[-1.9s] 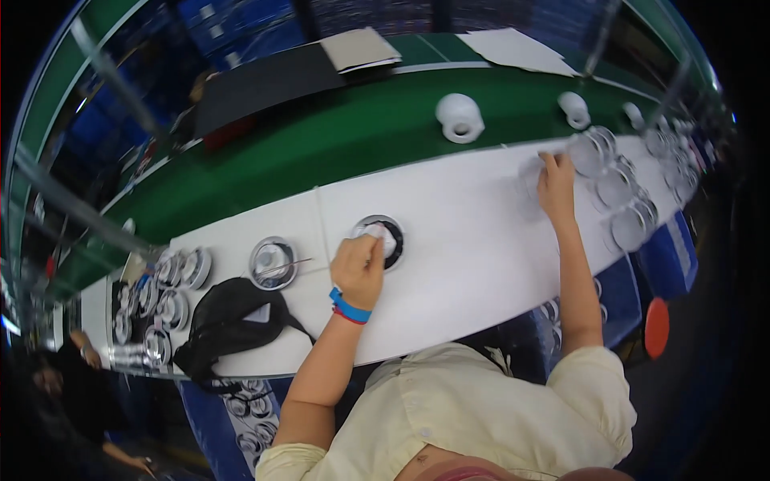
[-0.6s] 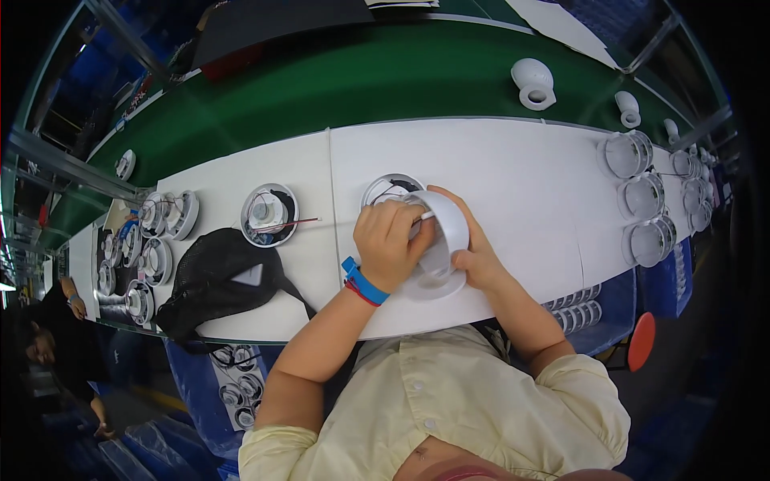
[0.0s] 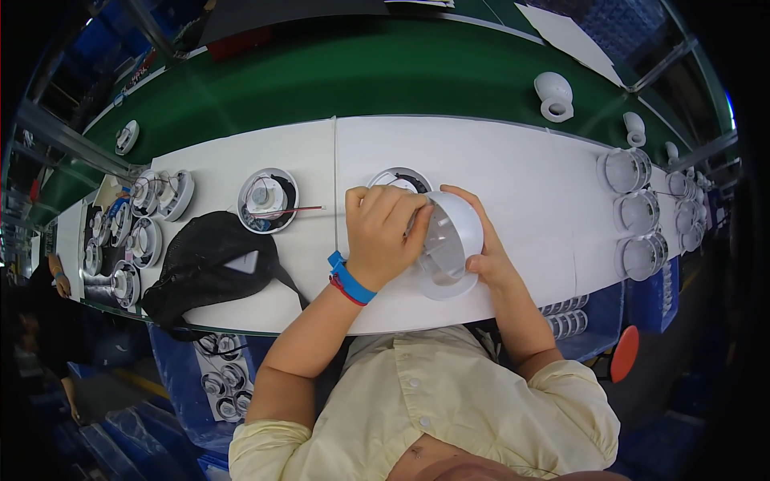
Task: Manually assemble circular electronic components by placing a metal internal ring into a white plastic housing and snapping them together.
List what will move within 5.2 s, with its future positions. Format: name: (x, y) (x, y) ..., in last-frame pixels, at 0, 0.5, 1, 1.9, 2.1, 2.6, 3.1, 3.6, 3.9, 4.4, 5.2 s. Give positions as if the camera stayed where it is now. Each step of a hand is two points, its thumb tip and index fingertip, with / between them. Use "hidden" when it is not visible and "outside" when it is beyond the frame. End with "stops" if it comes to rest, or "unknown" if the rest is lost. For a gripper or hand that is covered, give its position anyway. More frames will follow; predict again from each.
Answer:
white plastic dome housing: (450, 240) (447, 243) (478, 210) (496, 193) (496, 193) (496, 193) (496, 193) (496, 193) (496, 193) (488, 195) (425, 171)
round speaker base with wires: (401, 190) (397, 192) (403, 197) (426, 200) (425, 197) (433, 192) (424, 189) (418, 187) (416, 183) (397, 174) (388, 171)
left hand: (425, 207)/(422, 206) (428, 212)/(426, 213) (377, 207)/(366, 180) (420, 225)/(403, 182) (423, 224)/(407, 176) (433, 227)/(417, 175) (427, 222)/(399, 172) (412, 217)/(391, 168) (414, 216)/(396, 171) (397, 196)/(379, 156) (409, 200)/(381, 150)
right hand: (466, 264)/(444, 188) (468, 261)/(445, 188) (470, 236)/(482, 168) (455, 245)/(474, 225) (432, 228)/(437, 221) (443, 217)/(450, 219) (430, 217)/(448, 217) (424, 216)/(438, 215) (425, 212)/(446, 205) (500, 233)/(509, 180) (407, 196)/(455, 146)

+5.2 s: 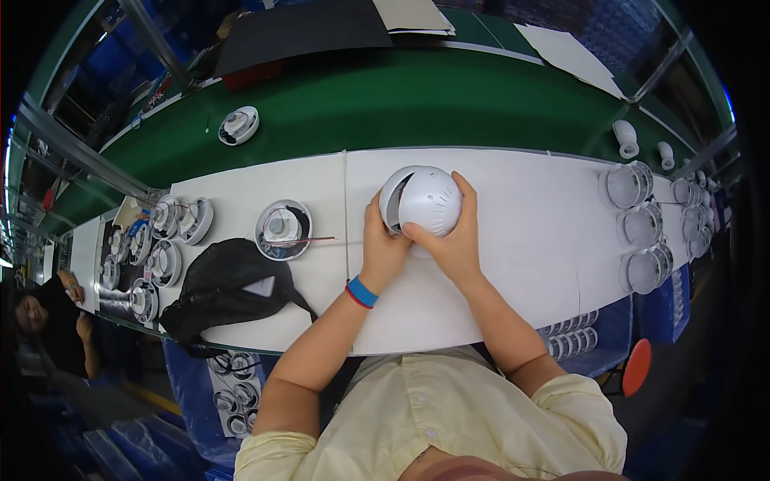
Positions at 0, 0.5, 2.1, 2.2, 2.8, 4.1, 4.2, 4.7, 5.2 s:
white plastic dome housing: (430, 202) (401, 223) (497, 236) stops
white plastic dome housing: hidden hidden hidden hidden hidden hidden (580, 180) (556, 178) (525, 185)
round speaker base with wires: (397, 201) (398, 223) hidden hidden hidden hidden hidden hidden hidden
round speaker base with wires: (238, 125) (238, 125) (332, 127) (375, 128) (410, 222) (398, 219) (400, 220) (394, 218) (404, 225)
left hand: (417, 228)/(390, 182) (360, 198)/(396, 183) (393, 185)/(382, 170) (394, 178)/(376, 161) (496, 246)/(489, 233) (467, 223)/(454, 226) (466, 223)/(454, 225) (452, 207)/(444, 207) (451, 210)/(444, 211)
right hand: (413, 226)/(458, 176) (402, 235)/(430, 188) (368, 107)/(362, 109) (411, 111)/(402, 109) (523, 139)/(528, 114) (604, 173)/(608, 153) (604, 184)/(609, 165) (560, 173)/(563, 161) (554, 169)/(527, 163)

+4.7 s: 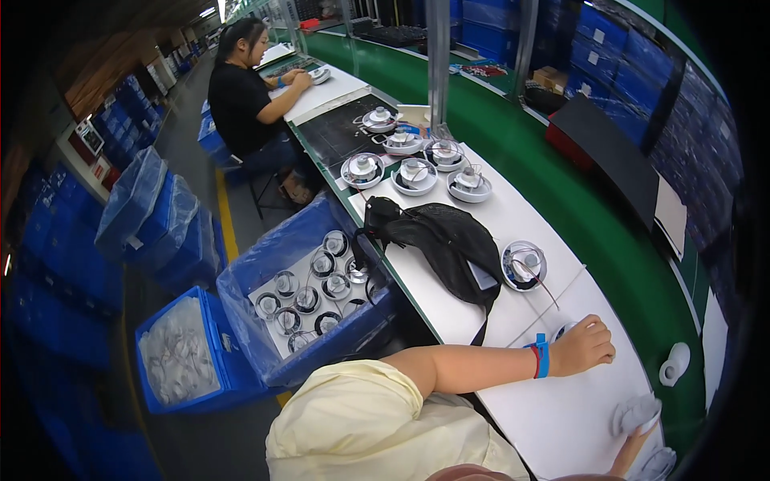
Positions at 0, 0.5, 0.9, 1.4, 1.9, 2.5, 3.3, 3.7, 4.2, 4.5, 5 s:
white plastic dome housing: (635, 415) (627, 396) (580, 380) (576, 387) (577, 389) (590, 384) (586, 362) (569, 361) (584, 355) (644, 309) (656, 323)
round speaker base with wires: (565, 333) (567, 343) (568, 343) (571, 342) (560, 345) (548, 348) (568, 341) (561, 357) hidden hidden hidden
left hand: (608, 361)/(606, 356) (608, 362)/(606, 358) (600, 343)/(600, 339) (596, 354)/(597, 349) (596, 355)/(596, 353) (548, 346)/(568, 324) (572, 368)/(590, 330) (581, 318)/(595, 334) (588, 320)/(588, 341) (589, 354)/(591, 343) (583, 376)/(583, 376)
right hand: (642, 413)/(649, 409) (650, 401)/(641, 384) (623, 385)/(606, 354) (607, 393)/(604, 351) (604, 395)/(606, 354) (597, 382)/(617, 360) (577, 369)/(621, 364) (566, 372)/(607, 359) (612, 347)/(607, 335) (661, 295)/(654, 299) (623, 257)/(642, 246)

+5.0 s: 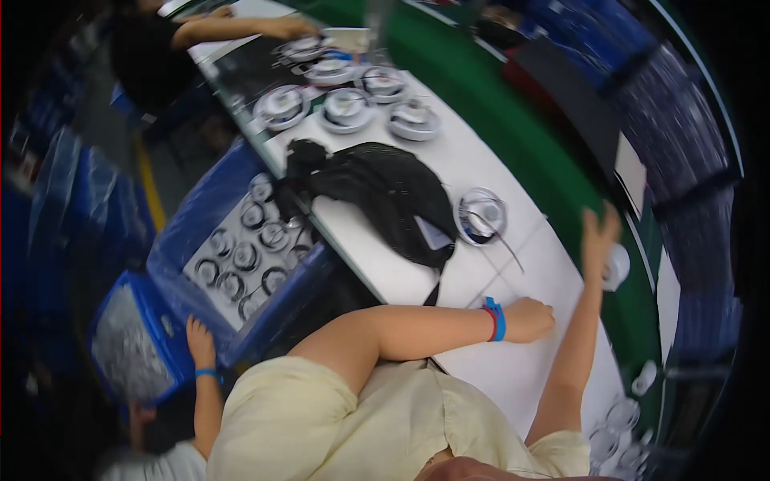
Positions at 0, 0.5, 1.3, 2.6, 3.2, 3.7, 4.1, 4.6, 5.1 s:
white plastic dome housing: hidden hidden hidden (590, 350) (552, 342) (551, 348) (549, 347) (545, 348) (540, 333)
round speaker base with wires: (481, 215) (489, 225) (569, 326) (570, 315) (558, 294) (559, 296) (557, 297) (539, 293) (527, 295)
left hand: (546, 332)/(545, 331) (533, 339)/(539, 336) (553, 312)/(568, 303) (559, 318)/(562, 317) (557, 312)/(560, 309) (553, 316)/(557, 314) (553, 318)/(556, 316) (554, 322)/(554, 322) (559, 317)/(557, 313)
right hand: (589, 212)/(610, 204) (508, 226)/(502, 214) (579, 286)/(576, 278) (600, 361)/(605, 344) (569, 357)/(565, 305) (568, 361)/(563, 310) (567, 358)/(559, 309) (571, 360)/(558, 313) (577, 341)/(553, 321)

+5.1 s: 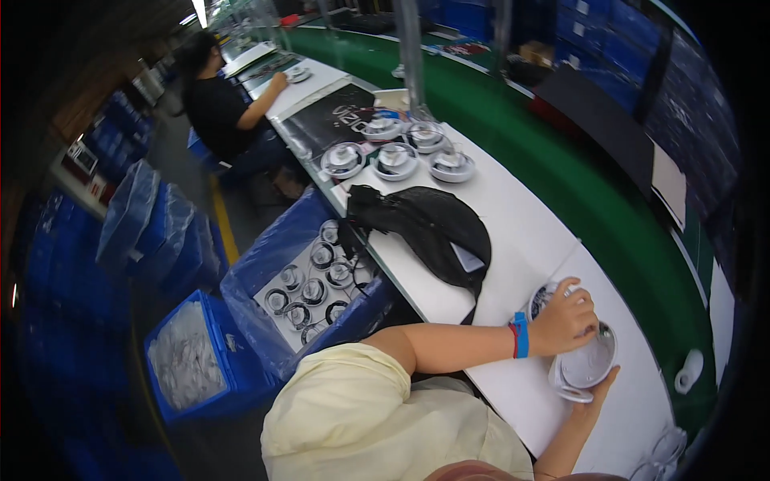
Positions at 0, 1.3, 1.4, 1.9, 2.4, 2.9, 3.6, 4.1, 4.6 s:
white plastic dome housing: (584, 361) (607, 324) (605, 326) (593, 326) (588, 337) (591, 342) (572, 332) (553, 331) (560, 322)
round speaker base with wires: (550, 305) (560, 303) (560, 303) (560, 304) (570, 314) (575, 308) (589, 325) (575, 329) hidden
left hand: (592, 332)/(589, 328) (546, 286)/(544, 265) (551, 298)/(550, 284) (547, 315)/(556, 293) (561, 303)/(567, 301) (560, 326)/(576, 303) (577, 347)/(599, 313) (577, 290)/(595, 304) (584, 278)/(591, 304)
right hand: (620, 364)/(597, 348) (624, 342)/(608, 323) (623, 342)/(607, 323) (613, 335)/(610, 319) (620, 342)/(620, 325) (597, 343)/(637, 333) (580, 341)/(625, 334) (553, 345)/(606, 331) (597, 312)/(590, 300)

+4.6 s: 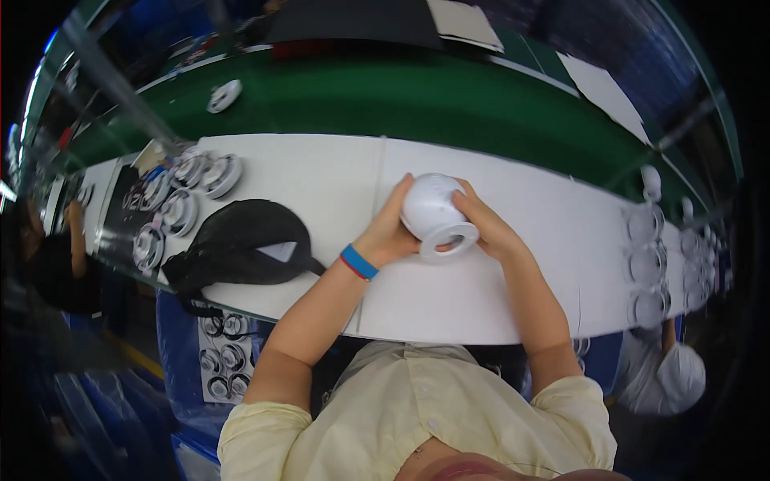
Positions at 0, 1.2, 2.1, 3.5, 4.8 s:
white plastic dome housing: (437, 214) (547, 132) stops
white plastic dome housing: hidden hidden hidden (649, 270) (471, 232)
round speaker base with wires: (224, 95) (224, 95) (262, 94) (409, 221) (400, 211)
left hand: (411, 174)/(442, 187) (463, 231)/(466, 225) (467, 254)/(474, 238) (448, 283)/(454, 259) (430, 227)/(428, 225)
right hand: (450, 194)/(439, 184) (503, 181)/(519, 167) (291, 93)/(292, 102) (652, 266)/(656, 257) (508, 207)/(479, 195)

